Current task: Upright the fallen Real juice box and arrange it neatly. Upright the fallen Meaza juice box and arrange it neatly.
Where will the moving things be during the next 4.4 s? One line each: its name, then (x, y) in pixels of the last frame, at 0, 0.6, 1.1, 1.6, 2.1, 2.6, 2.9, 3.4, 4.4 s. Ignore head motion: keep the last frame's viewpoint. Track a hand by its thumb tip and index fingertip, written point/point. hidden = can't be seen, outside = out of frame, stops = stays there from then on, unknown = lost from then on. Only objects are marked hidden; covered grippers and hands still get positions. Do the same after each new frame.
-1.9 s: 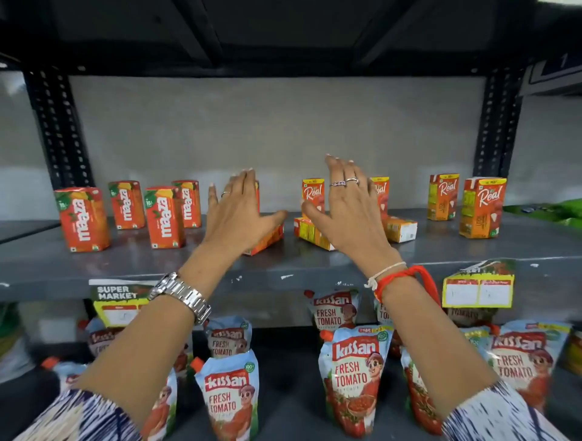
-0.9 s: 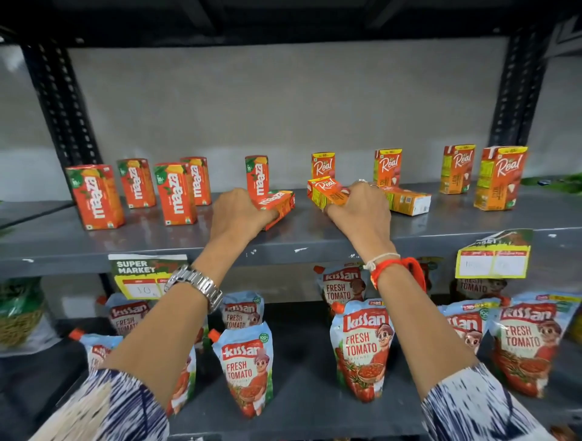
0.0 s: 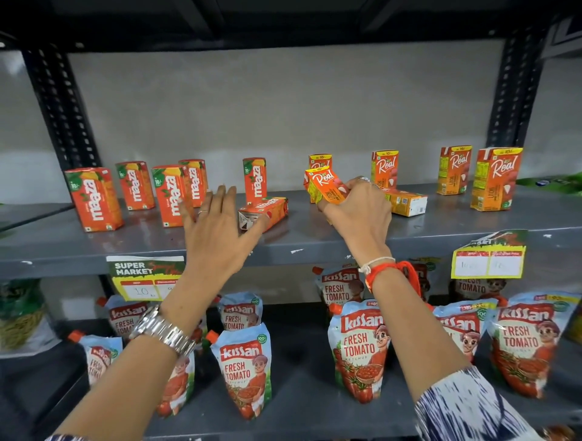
orange Real juice box: (329, 187) (329, 166) (338, 158) (330, 185) stops
red Maaza juice box: (264, 215) (264, 215) (264, 215) (264, 215) (264, 215) (259, 208) (247, 207) (226, 184) (245, 191)
left hand: (266, 212)/(230, 183) (252, 228)/(230, 200) (250, 227)/(228, 198) (249, 228)/(227, 199) (227, 222)/(189, 178) (148, 239)/(126, 206) (147, 241)/(130, 210) (149, 243)/(132, 211) (145, 239)/(130, 208)
right hand: (317, 194)/(343, 191) (309, 184)/(350, 171) (322, 173)/(361, 149) (310, 195)/(346, 168) (301, 184)/(341, 162) (240, 214)/(274, 206) (239, 214)/(260, 210) (203, 204)/(246, 195) (233, 198)/(261, 172)

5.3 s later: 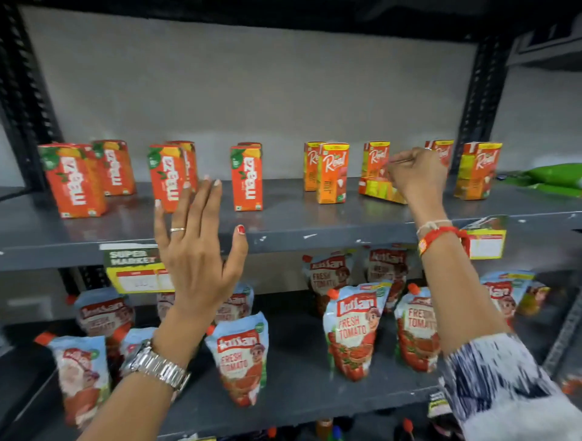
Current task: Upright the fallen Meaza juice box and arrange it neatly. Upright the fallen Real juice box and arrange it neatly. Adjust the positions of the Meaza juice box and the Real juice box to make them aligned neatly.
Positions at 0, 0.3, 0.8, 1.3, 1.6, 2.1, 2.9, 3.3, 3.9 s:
orange Real juice box: (386, 190) (386, 190) (396, 181) (433, 154) (425, 151) (411, 170) stops
left hand: (235, 217)/(211, 181) (312, 220)/(291, 187) (319, 216)/(297, 187) (319, 217)/(296, 188) (320, 217)/(296, 186) (320, 218)/(297, 185) (321, 219)/(298, 189) (322, 218)/(298, 189) (195, 195)/(143, 160)
right hand: (391, 166)/(385, 162) (397, 172)/(409, 183) (399, 183)/(422, 182) (420, 172)/(455, 168) (415, 165)/(450, 149) (395, 178)/(427, 167) (393, 186)/(419, 173) (392, 183)/(418, 171) (347, 175)/(371, 146)

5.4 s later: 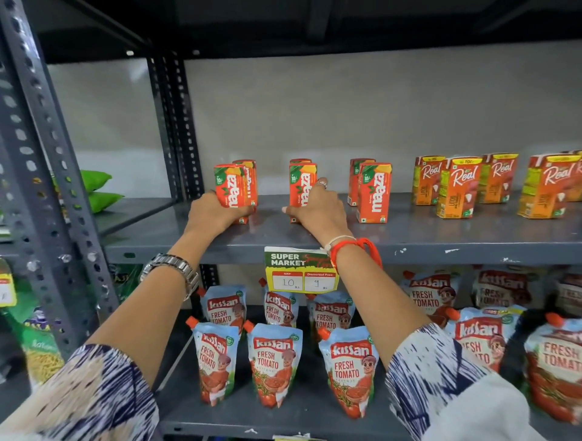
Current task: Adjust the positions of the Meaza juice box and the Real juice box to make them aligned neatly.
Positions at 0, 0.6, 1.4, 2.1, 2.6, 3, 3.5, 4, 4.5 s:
orange Real juice box: (459, 187) (459, 187) (461, 189) (467, 188) (474, 188) stops
left hand: (254, 207)/(230, 198) (357, 187)/(332, 169) (388, 204)/(358, 189) (400, 201)/(355, 185) (527, 170)/(491, 140) (576, 198)/(513, 184) (563, 204)/(528, 193) stops
right hand: (282, 205)/(313, 185) (448, 199)/(495, 184) (444, 197)/(467, 184) (446, 194)/(472, 183) outside outside outside outside outside

